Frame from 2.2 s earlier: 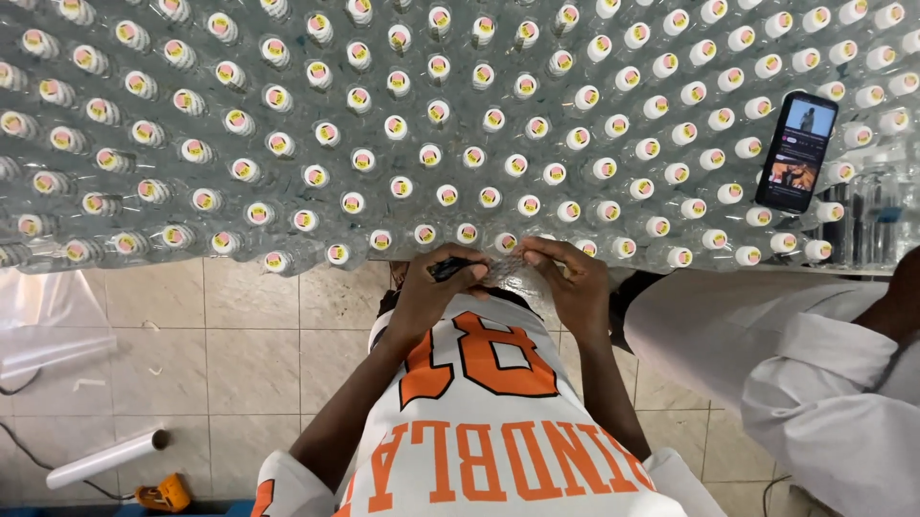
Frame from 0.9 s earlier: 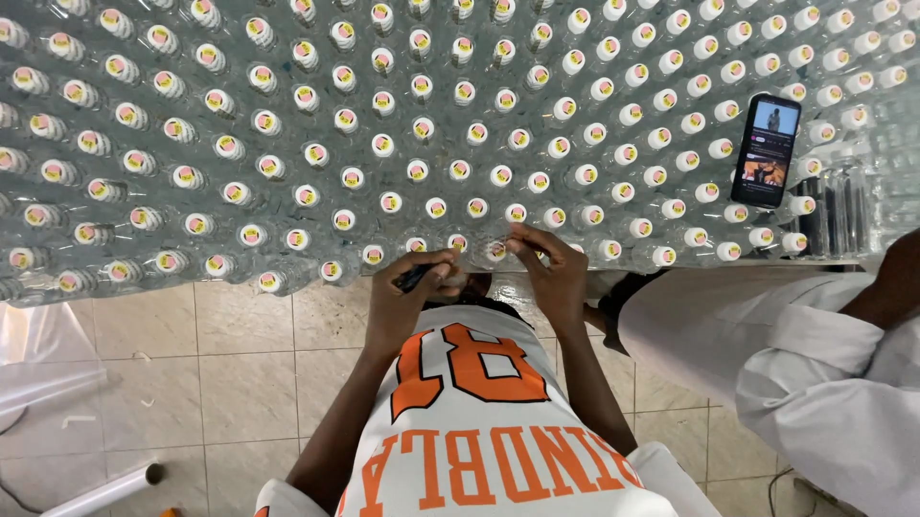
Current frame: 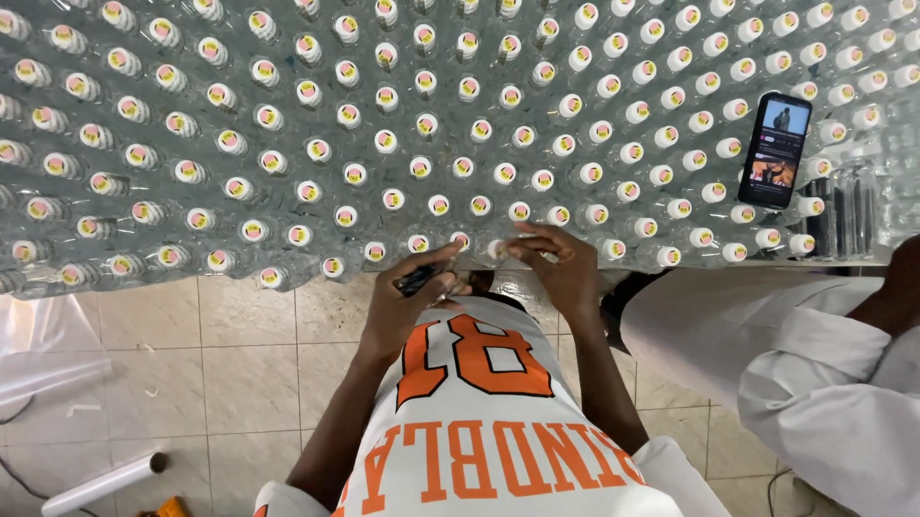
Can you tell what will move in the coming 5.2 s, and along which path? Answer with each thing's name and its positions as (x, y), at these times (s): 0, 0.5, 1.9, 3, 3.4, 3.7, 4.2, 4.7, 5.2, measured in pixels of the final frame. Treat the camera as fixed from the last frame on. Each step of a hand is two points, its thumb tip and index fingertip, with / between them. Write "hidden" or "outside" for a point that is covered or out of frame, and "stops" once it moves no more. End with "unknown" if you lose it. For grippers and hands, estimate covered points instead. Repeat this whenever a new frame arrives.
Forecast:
shiny silver sticker strip: (448, 286) (441, 284) (498, 279) (480, 278) (514, 283) (544, 286) (531, 283) (452, 287) (422, 242)
black pen-like tool: (415, 279) (412, 270) (460, 272) (454, 264) (486, 276) (495, 279) (489, 287) (422, 279) (393, 226)
left hand: (452, 279)/(456, 247) (448, 266)/(454, 244) (493, 276)/(496, 263) (485, 254)/(488, 247) (518, 262)/(514, 256) (534, 275)/(525, 261) (522, 276)/(517, 266) (447, 258)/(451, 255) (424, 216)/(431, 212)
right hand: (505, 257)/(514, 227) (503, 254)/(496, 238) (515, 269)/(520, 243) (524, 227)/(517, 199) (532, 273)/(528, 232) (536, 279)/(532, 246) (545, 270)/(537, 247) (521, 163)/(506, 147) (502, 186)/(506, 170)

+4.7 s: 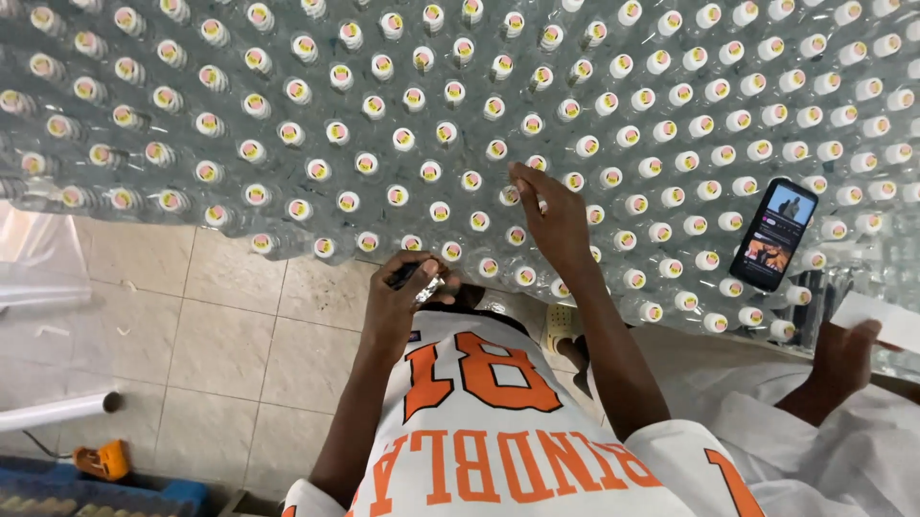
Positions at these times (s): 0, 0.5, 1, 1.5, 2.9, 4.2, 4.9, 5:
shiny silver sticker strip: (430, 289) (410, 238) (453, 236) (527, 251) (514, 224) (552, 250) (513, 221) (513, 225)
black pen-like tool: (402, 274) (386, 216) (432, 213) (499, 233) (489, 204) (538, 226) (489, 202) (487, 204)
left hand: (431, 260)/(437, 258) (418, 213)/(427, 212) (466, 213)/(473, 210) (532, 237)/(535, 228) (522, 194)/(525, 201) (573, 231)/(568, 233) (523, 195)/(525, 205) (520, 196)/(522, 206)
right hand: (524, 185)/(513, 166) (503, 203)/(510, 189) (513, 205)/(527, 179) (545, 240)/(551, 218) (588, 147)/(594, 119) (574, 241)/(578, 206) (607, 167)/(609, 147) (599, 159)/(596, 142)

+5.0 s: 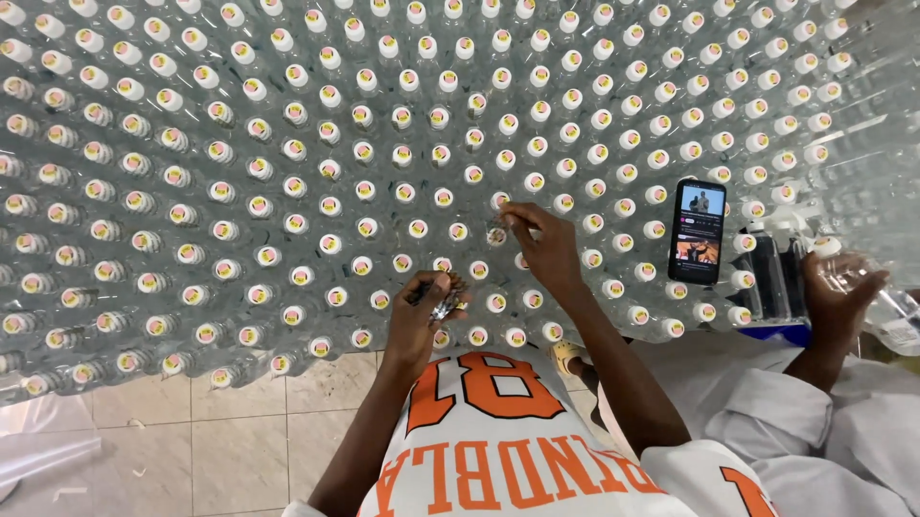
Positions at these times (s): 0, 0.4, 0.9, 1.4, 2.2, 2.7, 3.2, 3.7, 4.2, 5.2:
shiny silver sticker strip: (446, 303) (434, 309) (452, 305) (432, 309) (437, 306) (436, 309) (445, 309) (436, 315) (476, 323) (423, 316)
black pen-like tool: (417, 292) (407, 297) (424, 293) (405, 297) (410, 294) (411, 295) (418, 296) (414, 297) (443, 312) (391, 309)
left hand: (443, 277)/(451, 282) (433, 281)/(440, 285) (450, 277)/(458, 282) (430, 280)/(437, 285) (434, 278)/(442, 285) (437, 280)/(443, 286) (443, 280)/(449, 285) (443, 283)/(448, 288) (474, 313)/(476, 308) (421, 299)/(426, 302)
right hand: (510, 219)/(502, 205) (520, 217)/(507, 209) (527, 230)/(538, 201) (495, 222)/(494, 210) (507, 244)/(498, 227) (497, 249)/(488, 230) (505, 254)/(489, 227) (444, 306)/(449, 268) (491, 313)/(495, 286) (479, 286)/(474, 261)

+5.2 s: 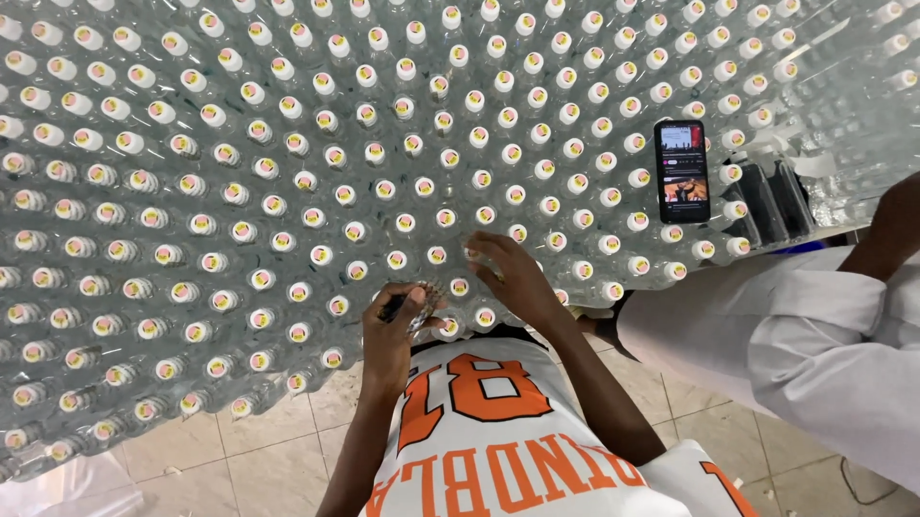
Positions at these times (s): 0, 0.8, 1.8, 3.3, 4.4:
shiny silver sticker strip: (424, 309) (450, 299) (483, 308) (492, 289) (435, 310)
black pen-like tool: (391, 307) (416, 299) (453, 297) (465, 279) (406, 302)
left hand: (419, 292)/(425, 294) (444, 280)/(450, 281) (484, 283)/(487, 283) (493, 262)/(497, 265) (431, 284)/(438, 281)
right hand: (475, 269)/(465, 245) (474, 268)/(471, 239) (519, 273)/(524, 246) (529, 256)/(529, 226) (497, 292)/(491, 282)

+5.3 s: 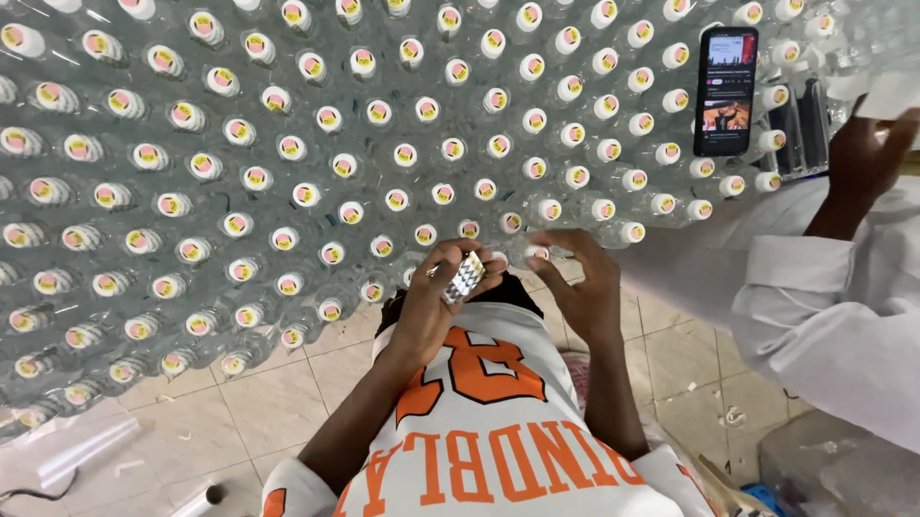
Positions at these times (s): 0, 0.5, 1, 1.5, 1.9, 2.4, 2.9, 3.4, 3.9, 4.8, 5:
shiny silver sticker strip: (464, 279) (543, 317) (544, 339) (477, 352) (504, 318) (497, 352) (548, 349) (549, 326) (495, 340) (531, 323) (539, 328)
black pen-like tool: (436, 271) (538, 293) (517, 333) (451, 350) (485, 320) (475, 344) (522, 344) (508, 322) (469, 329) (504, 312) (520, 316)
left hand: (460, 256)/(477, 248) (553, 297)/(561, 262) (544, 329)/(541, 302) (475, 337)/(475, 310) (505, 319)/(479, 268) (502, 342)/(488, 292) (557, 344)/(557, 327) (544, 320)/(541, 305) (500, 317)/(502, 305) (530, 296)/(544, 276) (550, 309)/(558, 278)
right hand: (522, 263)/(535, 234) (552, 305)/(566, 275) (565, 310)/(566, 290) (505, 269)/(490, 257) (496, 283)/(497, 275) (503, 283)/(506, 271) (548, 345)/(554, 315) (565, 305)/(577, 277) (551, 262)/(541, 250) (540, 313)/(549, 278) (547, 314)/(559, 279)

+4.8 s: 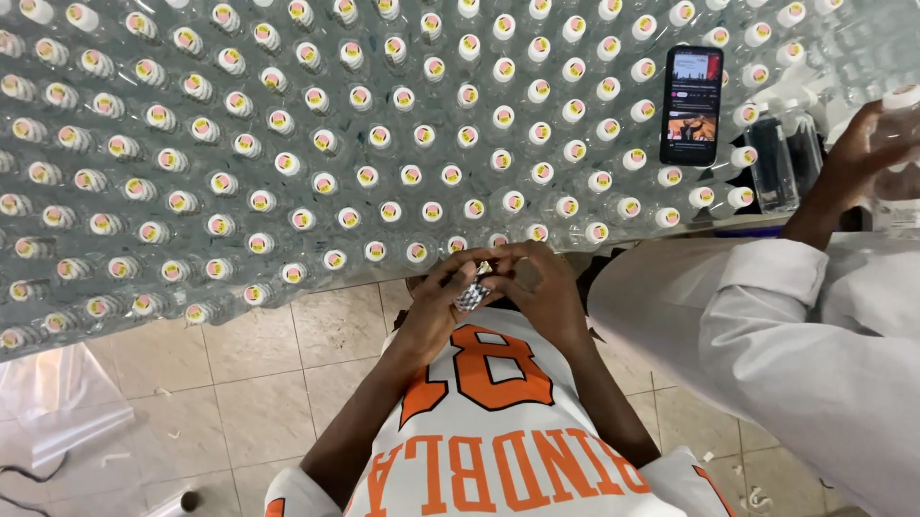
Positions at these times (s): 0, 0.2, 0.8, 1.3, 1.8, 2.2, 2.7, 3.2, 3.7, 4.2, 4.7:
shiny silver sticker strip: (473, 292) (479, 296) (487, 283) (479, 277) (479, 279) (504, 288) (531, 300) (515, 293) (515, 285) (515, 284) (530, 288)
black pen-like tool: (447, 277) (460, 281) (465, 268) (458, 261) (459, 260) (491, 266) (514, 280) (495, 273) (497, 266) (497, 265) (516, 264)
left hand: (471, 262)/(492, 250) (487, 274)/(503, 250) (494, 265)/(508, 247) (482, 254)/(496, 238) (485, 255)/(500, 241) (514, 267)/(524, 245) (541, 283)/(555, 269) (525, 273)/(538, 262) (523, 266)/(536, 257) (521, 264)/(533, 254) (546, 267)/(554, 251)
right hand: (484, 284)/(494, 249) (490, 286)/(505, 252) (533, 253)/(531, 230) (548, 235)/(538, 220) (533, 242)/(543, 211) (525, 273)/(539, 240) (546, 286)/(560, 259) (605, 217)/(608, 206) (593, 236)/(604, 234) (590, 238)/(605, 218) (538, 285)/(552, 251)

